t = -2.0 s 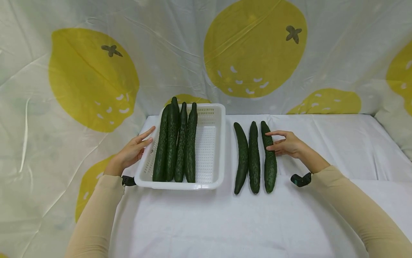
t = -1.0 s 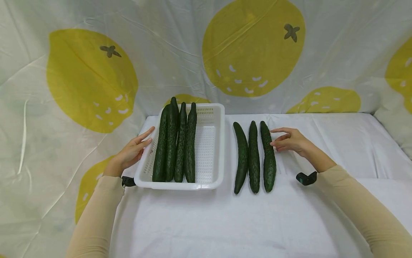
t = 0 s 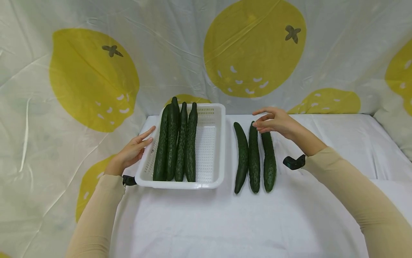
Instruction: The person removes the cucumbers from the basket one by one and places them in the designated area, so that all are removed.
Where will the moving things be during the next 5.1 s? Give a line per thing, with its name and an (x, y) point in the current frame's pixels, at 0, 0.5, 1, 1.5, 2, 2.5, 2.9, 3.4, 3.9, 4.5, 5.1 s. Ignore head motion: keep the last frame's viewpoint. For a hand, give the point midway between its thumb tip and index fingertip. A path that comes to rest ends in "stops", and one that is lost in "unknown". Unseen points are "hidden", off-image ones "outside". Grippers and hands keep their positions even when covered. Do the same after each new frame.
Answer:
right hand: (250, 119) (228, 113) (208, 113) (194, 116) (186, 119) (184, 124) (184, 126) (184, 127) (183, 128) (185, 122) (187, 113)

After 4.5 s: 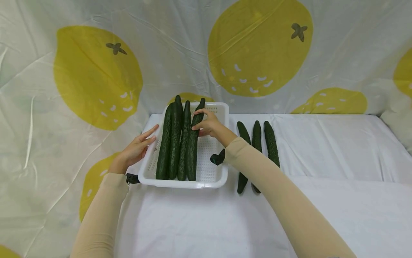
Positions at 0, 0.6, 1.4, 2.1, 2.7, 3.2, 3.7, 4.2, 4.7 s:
long curved dark green cucumber: (193, 140) (194, 134) (212, 133) (230, 139) (246, 146) (264, 152) (278, 157) (288, 158) (292, 157)
right hand: (189, 121) (191, 112) (211, 107) (228, 111) (243, 117) (258, 121) (270, 127) (281, 130) (285, 131)

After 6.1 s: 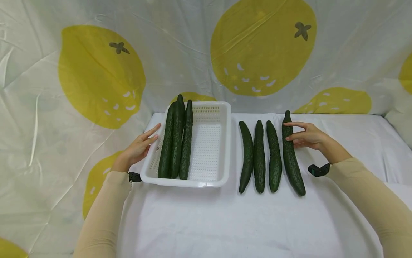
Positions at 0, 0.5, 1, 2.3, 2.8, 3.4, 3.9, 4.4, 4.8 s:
right hand: (282, 131) (280, 132) (282, 133) (280, 119) (259, 109) (233, 103) (209, 107) (185, 115) (175, 123)

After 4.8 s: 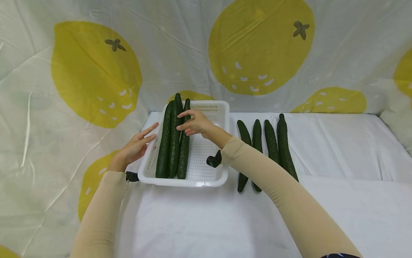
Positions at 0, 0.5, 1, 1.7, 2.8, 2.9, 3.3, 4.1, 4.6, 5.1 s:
straight dark green cucumber: (175, 139) (175, 139) (175, 139) (175, 139) (185, 134) (186, 132) (197, 123) (222, 122) (238, 125) (255, 130)
right hand: (173, 122) (167, 128) (165, 130) (166, 130) (179, 116) (181, 114) (192, 109) (218, 107) (234, 110) (252, 113)

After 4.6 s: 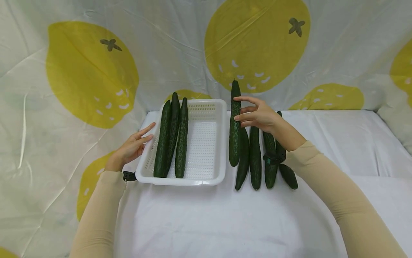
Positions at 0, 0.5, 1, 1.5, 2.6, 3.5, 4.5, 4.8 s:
straight dark green cucumber: (235, 123) (253, 128) (268, 133) (282, 138) (301, 149) stops
right hand: (231, 108) (249, 111) (263, 116) (276, 121) (295, 134) (293, 137) (298, 138) (300, 134)

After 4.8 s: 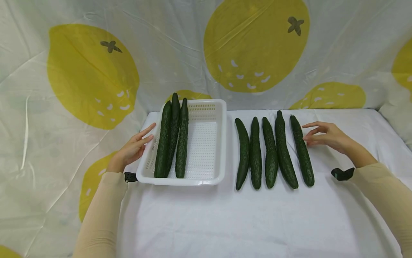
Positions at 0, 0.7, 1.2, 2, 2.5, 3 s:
right hand: (300, 133) (292, 115) (273, 106) (240, 101) (214, 104) (193, 110)

